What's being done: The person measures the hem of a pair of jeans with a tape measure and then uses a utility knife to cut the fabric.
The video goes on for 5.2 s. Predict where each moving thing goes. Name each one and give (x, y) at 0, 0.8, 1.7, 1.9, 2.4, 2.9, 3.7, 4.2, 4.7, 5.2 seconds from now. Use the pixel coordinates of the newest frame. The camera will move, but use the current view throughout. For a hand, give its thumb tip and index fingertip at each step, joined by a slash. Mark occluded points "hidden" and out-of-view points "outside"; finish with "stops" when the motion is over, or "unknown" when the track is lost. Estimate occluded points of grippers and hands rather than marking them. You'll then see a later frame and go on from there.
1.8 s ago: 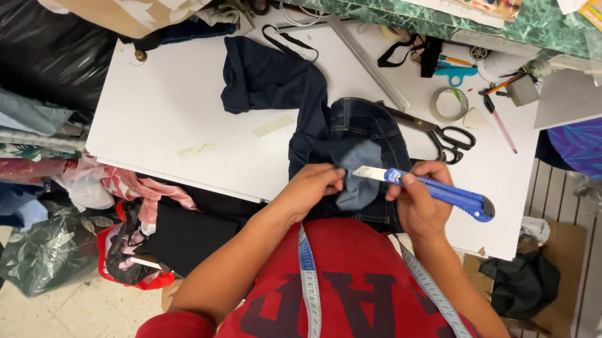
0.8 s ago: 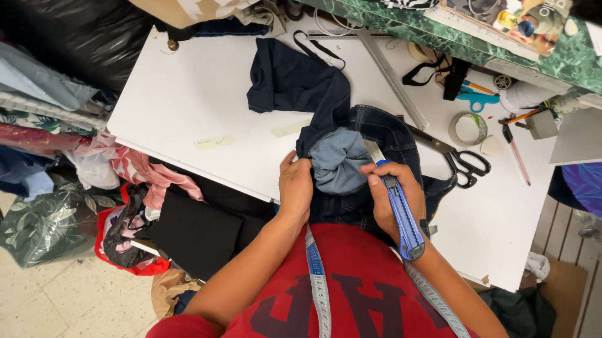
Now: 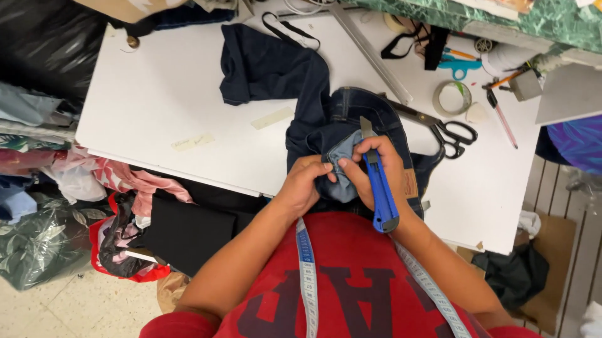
dark blue jeans: (331, 136) (341, 128) (345, 131) (346, 132) (350, 131) (335, 133) (334, 129) (338, 129) (352, 128) (361, 130)
blue utility knife: (378, 180) (425, 238) (438, 223) (433, 229) (455, 222) (402, 209) (406, 201) (456, 242) (451, 244) (476, 233)
left hand: (332, 167)/(336, 178) (362, 157)/(363, 172) (372, 164)/(376, 180) (372, 164)/(373, 180) (357, 171)/(358, 185) (358, 162)/(350, 189) (351, 153)/(348, 165) (352, 165)/(358, 159) (375, 178)/(379, 177) (378, 189)/(372, 190)
right hand: (342, 157)/(359, 151) (379, 184)/(380, 178) (399, 189)/(408, 185) (388, 186)/(400, 185) (425, 192)/(428, 181) (359, 160)/(380, 166) (366, 151)/(381, 155) (389, 198)/(404, 173) (401, 189)/(416, 184) (426, 192)/(435, 186)

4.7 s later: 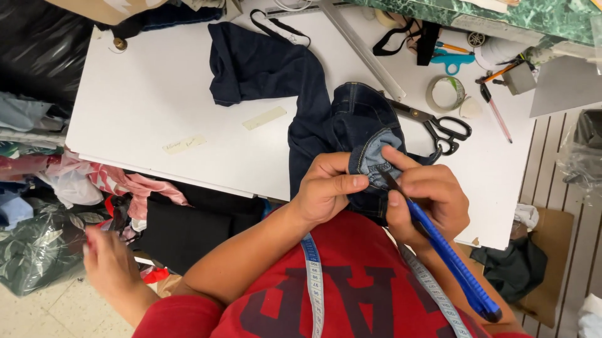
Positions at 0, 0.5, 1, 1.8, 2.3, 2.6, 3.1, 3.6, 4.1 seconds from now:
dark blue jeans: (340, 130) (349, 132) (349, 126) (331, 115) (341, 132) (330, 129) (334, 129) (338, 125) (341, 129)
blue utility knife: (440, 246) (466, 234) (469, 232) (412, 170) (443, 162) (407, 180) (416, 188) (429, 174) (423, 188)
left hand: (366, 179)/(370, 179) (366, 192)/(361, 192) (350, 175)/(351, 174) (365, 147)/(352, 146) (309, 128)/(317, 111) (365, 169)/(359, 168) (337, 167)/(327, 181) (328, 128)/(335, 131) (304, 128)/(304, 139)
right hand: (391, 191)/(405, 186) (416, 193)/(425, 187) (425, 197)/(426, 189) (359, 146)/(377, 135) (395, 125)/(419, 118) (354, 147)/(376, 137) (374, 144)/(394, 137) (399, 130)/(426, 127) (390, 130)/(403, 141)

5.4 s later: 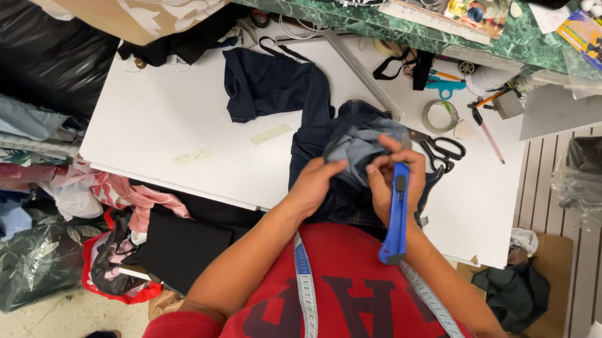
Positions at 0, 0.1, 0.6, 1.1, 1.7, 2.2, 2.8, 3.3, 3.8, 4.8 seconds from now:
dark blue jeans: (340, 146) (342, 145) (346, 147) (342, 145) (345, 148) (342, 144) (338, 155) (333, 156) (331, 157) (344, 159)
blue utility knife: (398, 207) (389, 208) (420, 219) (411, 223) (455, 228) (380, 193) (413, 195) (384, 223) (383, 214) (425, 267)
left hand: (352, 162)/(355, 161) (332, 153)/(339, 149) (327, 129)/(340, 125) (340, 169)/(349, 150) (327, 202)/(342, 152) (332, 177)/(327, 177) (305, 135)/(308, 125) (342, 167)/(339, 174) (326, 183)/(334, 187) (341, 215)/(355, 184)
right hand: (371, 163)/(392, 159) (361, 173)/(390, 165) (391, 175)/(373, 168) (371, 187)/(388, 179) (421, 196)/(424, 188) (356, 156)/(373, 158) (379, 145)/(399, 152) (358, 174)/(374, 177) (359, 168)/(372, 172) (368, 218)/(378, 217)

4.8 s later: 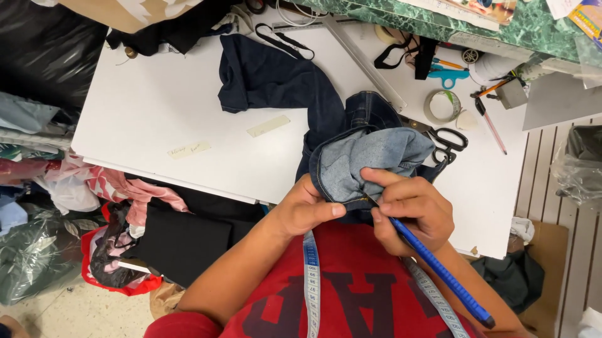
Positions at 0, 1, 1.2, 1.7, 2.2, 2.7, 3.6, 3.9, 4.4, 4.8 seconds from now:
blue utility knife: (431, 260) (401, 205) (439, 185) (426, 182) (405, 207) (390, 200) (411, 204) (429, 245) (420, 242) (427, 249)
left hand: (344, 207)/(358, 176) (352, 185)/(352, 150) (343, 186)/(328, 142) (312, 146)/(320, 141) (343, 166)/(339, 180) (326, 152)/(328, 146) (331, 170)/(340, 155) (341, 165)/(348, 151) (345, 184)/(357, 160) (345, 183)/(363, 158)
right hand: (373, 210)/(382, 210) (361, 164)/(380, 162) (385, 147)/(407, 144) (377, 152)/(396, 137) (365, 170)/(381, 160) (348, 162)/(361, 153) (368, 158)/(386, 147) (375, 188)/(362, 182) (374, 192)/(386, 194) (382, 201)/(394, 203)

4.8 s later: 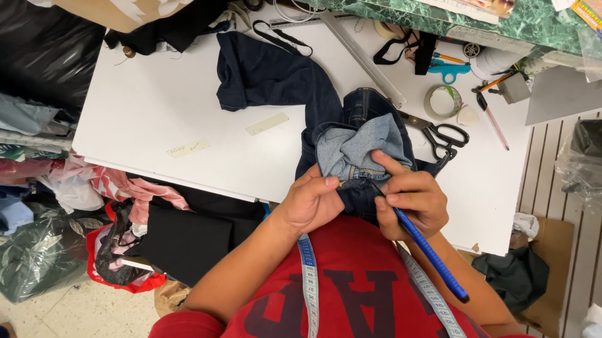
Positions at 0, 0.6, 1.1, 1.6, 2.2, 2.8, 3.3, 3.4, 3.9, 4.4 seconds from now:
dark blue jeans: (348, 146) (342, 143) (334, 138) (333, 143) (337, 143) (336, 143) (334, 141) (331, 139) (330, 141) (326, 146)
blue utility knife: (423, 246) (451, 220) (393, 193) (426, 222) (418, 231) (405, 232) (404, 198) (380, 201) (395, 201) (414, 175)
left hand: (341, 180)/(359, 155) (318, 168)/(333, 148) (341, 175)/(326, 181) (329, 161)/(330, 186) (332, 191)/(331, 183) (321, 196)/(323, 194) (318, 181)/(319, 185) (322, 157)/(329, 159) (345, 177)/(345, 185) (330, 177)/(331, 190)
right hand: (379, 198)/(390, 200) (409, 175)/(408, 172) (349, 146)/(368, 150) (368, 173)/(377, 155) (376, 191)/(388, 182) (354, 198)/(362, 195) (347, 179)/(377, 147) (344, 165)/(362, 159) (347, 165)/(363, 149) (370, 149)/(388, 130)

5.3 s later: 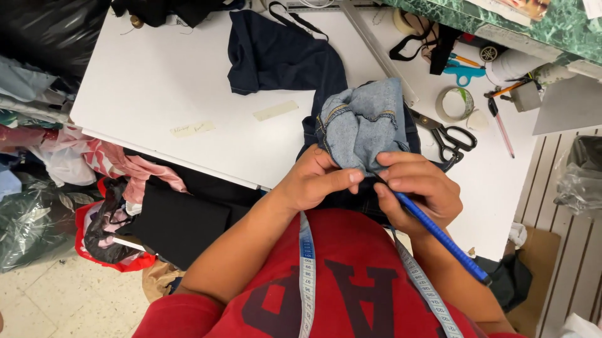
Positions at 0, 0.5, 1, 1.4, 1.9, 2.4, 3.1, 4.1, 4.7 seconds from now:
dark blue jeans: (357, 127) (355, 133) (355, 131) (360, 131) (363, 139) (359, 130) (361, 134) (365, 134) (370, 137)
blue utility knife: (433, 229) (457, 229) (471, 215) (446, 177) (489, 173) (430, 201) (410, 194) (425, 190) (445, 192)
left hand: (361, 174)/(358, 190) (323, 198)/(338, 179) (332, 163)/(344, 160) (351, 155)/(331, 110) (324, 113)/(320, 153) (376, 153)/(362, 161) (350, 147)/(353, 151) (348, 153)/(343, 157) (375, 154)/(372, 158)
right hand: (374, 187)/(391, 186) (395, 196)/(411, 198) (436, 180)/(428, 162) (402, 124)/(418, 131) (454, 110)/(470, 121) (383, 153)/(402, 147) (384, 146)/(394, 141) (387, 146)/(400, 143) (407, 146)/(418, 136)

